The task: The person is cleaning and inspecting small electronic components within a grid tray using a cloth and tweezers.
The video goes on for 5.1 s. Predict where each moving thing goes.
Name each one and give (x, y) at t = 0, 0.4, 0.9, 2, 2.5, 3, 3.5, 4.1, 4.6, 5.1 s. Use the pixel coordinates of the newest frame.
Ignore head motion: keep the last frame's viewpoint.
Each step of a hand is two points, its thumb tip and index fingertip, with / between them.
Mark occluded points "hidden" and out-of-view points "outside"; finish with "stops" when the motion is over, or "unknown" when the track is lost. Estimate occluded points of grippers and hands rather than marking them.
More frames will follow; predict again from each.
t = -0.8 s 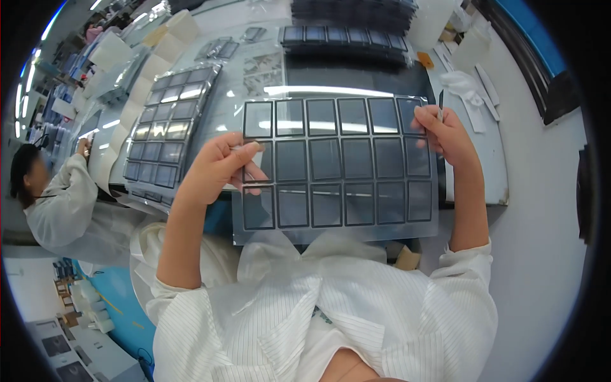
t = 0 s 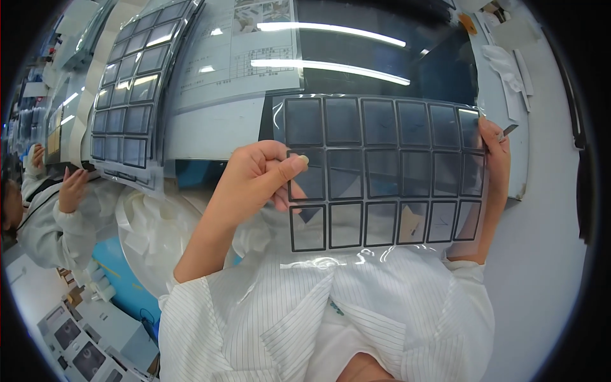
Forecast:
clear sheet with grid of black frames: (382, 174) (386, 180) (391, 182) (384, 176) (385, 174) (381, 169) (368, 140) (369, 144) (378, 149) (384, 151)
metal tweezers: (505, 133) (511, 137) (508, 137) (498, 134) (498, 138) (493, 136) (475, 116) (472, 118) (490, 125) (497, 105)
left hand: (304, 160)/(294, 176) (309, 170)/(305, 182) (303, 173)/(302, 184) (273, 158)/(273, 174) (269, 157)/(266, 173) (262, 148)/(259, 164) (361, 104)/(357, 68) (420, 113)/(420, 82) (425, 118)/(419, 106) (429, 116)/(427, 106)
right hand: (480, 117)/(478, 136) (490, 119)/(484, 133) (488, 121)/(482, 138) (482, 116)/(476, 146) (481, 120)/(480, 157) (475, 119)/(476, 157) (462, 108)/(458, 135) (456, 116)/(452, 123) (470, 114)/(463, 124) (478, 105)/(469, 103)

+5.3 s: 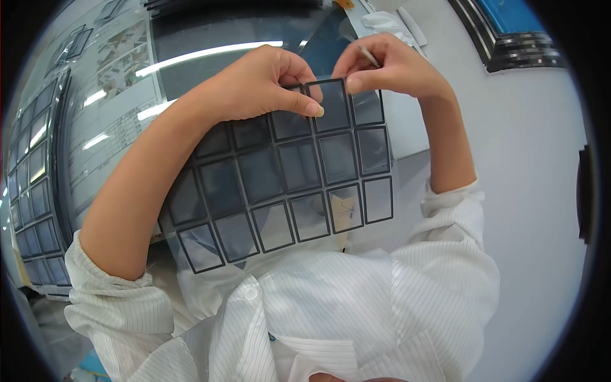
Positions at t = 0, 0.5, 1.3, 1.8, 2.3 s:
clear sheet with grid of black frames: (282, 170) (271, 168) (271, 171) (272, 166) (244, 181)
metal tweezers: (368, 56) (342, 44) (345, 47) (339, 47) (354, 68)
left hand: (313, 114)/(309, 102) (302, 40)/(280, 84) (304, 49)/(277, 85) (303, 64)/(308, 84) (311, 78)/(311, 94)
right hand: (346, 88)/(342, 78) (325, 91)/(336, 86) (328, 100)/(335, 89) (336, 102)/(334, 72) (337, 105)/(334, 85)

